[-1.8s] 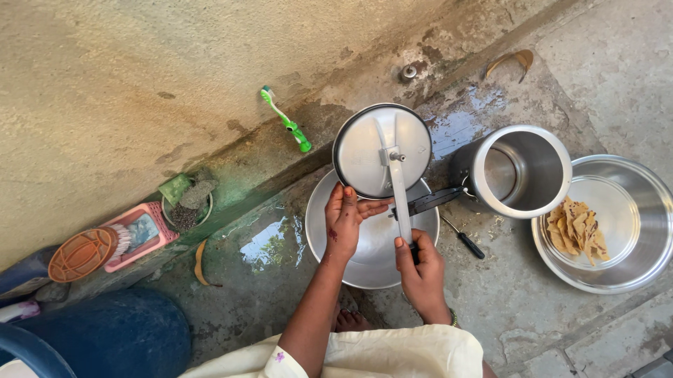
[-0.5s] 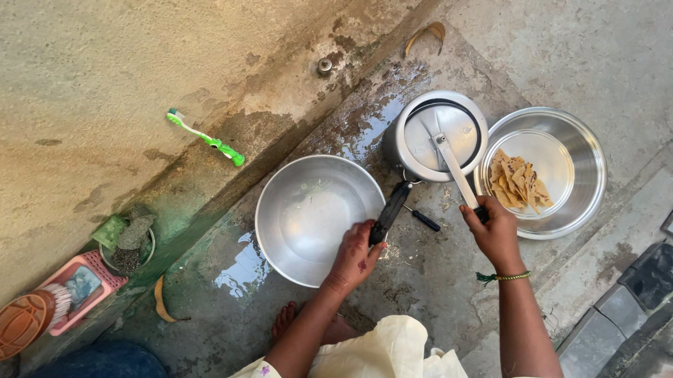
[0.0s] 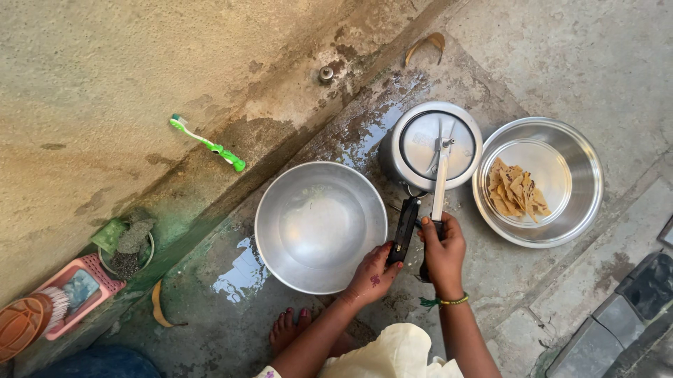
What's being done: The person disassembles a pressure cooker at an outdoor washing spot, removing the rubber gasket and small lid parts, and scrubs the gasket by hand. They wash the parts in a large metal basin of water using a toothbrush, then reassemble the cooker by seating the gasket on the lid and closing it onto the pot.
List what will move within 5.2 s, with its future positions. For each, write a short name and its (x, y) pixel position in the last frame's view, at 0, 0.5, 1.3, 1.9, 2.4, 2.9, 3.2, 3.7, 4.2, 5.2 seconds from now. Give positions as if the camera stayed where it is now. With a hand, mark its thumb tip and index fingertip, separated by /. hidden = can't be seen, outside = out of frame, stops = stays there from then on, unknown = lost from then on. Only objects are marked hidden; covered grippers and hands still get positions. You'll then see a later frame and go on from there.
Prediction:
pressure cooker lid with long handle: (439, 145) (435, 147) (439, 145) (438, 142) (433, 140) (434, 134) (433, 123) (431, 90) (428, 89) (438, 80)
aluminium pressure cooker pot: (431, 148) (429, 149) (432, 148) (432, 145) (426, 143) (427, 137) (426, 128) (422, 99) (416, 96) (421, 90)
left hand: (399, 264)/(394, 246) (401, 271)/(402, 253) (401, 271)/(408, 262) (404, 267)/(411, 255) (402, 268)/(410, 256) (404, 265)/(413, 255) (406, 271)/(413, 251) (394, 224)/(393, 202) (376, 219)/(373, 214) (383, 209)/(371, 206)
right hand: (425, 220)/(429, 215) (411, 222)/(417, 213) (413, 220)/(423, 210) (406, 236)/(428, 229) (402, 236)/(421, 229) (398, 229)/(403, 230) (401, 222)/(405, 220) (389, 186)/(388, 185) (374, 176)/(370, 175) (387, 164)/(388, 165)

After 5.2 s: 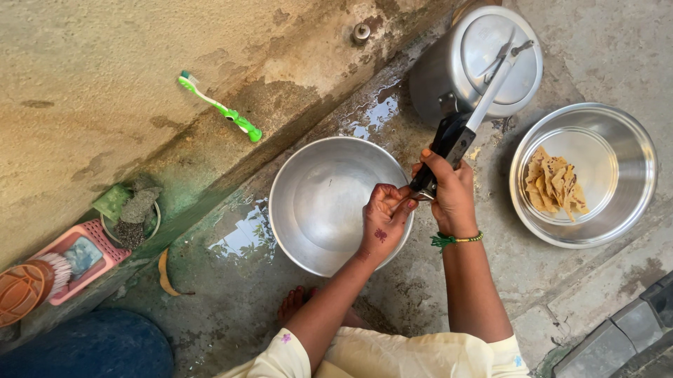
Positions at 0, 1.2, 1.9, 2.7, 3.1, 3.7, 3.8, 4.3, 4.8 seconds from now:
pressure cooker lid with long handle: (498, 59) (482, 62) (470, 76) (463, 85) stops
aluminium pressure cooker pot: (477, 69) (470, 73) (461, 84) (454, 92) stops
small metal pressure cooker whistle weight: (361, 33) (361, 33) (361, 33) (349, 39) (355, 48) (373, 125) (367, 147) (346, 202) (345, 204)
left hand: (414, 202)/(401, 197) (406, 197)/(414, 198) (406, 217)/(398, 197) (275, 200)/(288, 182) (278, 194)/(283, 176) (351, 174)/(341, 149) (358, 178)/(345, 150) (330, 212)/(321, 194) (333, 211)/(333, 207)
right hand: (427, 153)/(427, 154) (422, 169)/(427, 161) (426, 194)/(426, 180) (350, 58)/(358, 19) (352, 62)/(357, 39) (386, 124)/(371, 116) (381, 144)/(365, 137) (344, 211)/(346, 199) (342, 211)/(345, 195)

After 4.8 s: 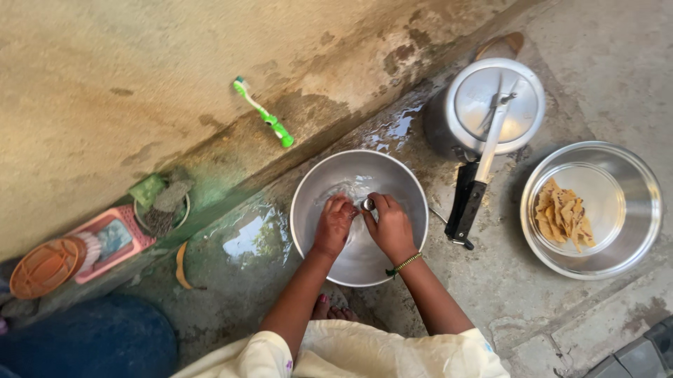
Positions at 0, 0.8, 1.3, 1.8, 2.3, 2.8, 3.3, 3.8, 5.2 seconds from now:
pressure cooker lid with long handle: (496, 105) (485, 102) (490, 101) (491, 98) (494, 100) (495, 101) (494, 102) (487, 95) (466, 93)
aluminium pressure cooker pot: (485, 110) (476, 107) (481, 107) (483, 104) (485, 106) (486, 106) (485, 108) (478, 101) (457, 101)
small metal pressure cooker whistle weight: (368, 205) (526, 100) (517, 91) (517, 84) (515, 86) (515, 85) (508, 93) (502, 81) (480, 78)
left hand: (354, 211)/(353, 208) (472, 218)/(434, 185) (472, 217)/(456, 194) (464, 215)/(457, 175) (467, 214)/(459, 173) (467, 216)/(458, 177) (470, 223)/(456, 182) (440, 249)/(440, 205) (301, 196)/(313, 183)
right hand: (365, 211)/(369, 196) (518, 107)/(537, 91) (510, 100)/(528, 80) (509, 93)/(522, 74) (507, 93)/(523, 76) (505, 90)/(521, 77) (491, 108)/(514, 94) (434, 194)/(458, 182) (423, 191)/(437, 186)

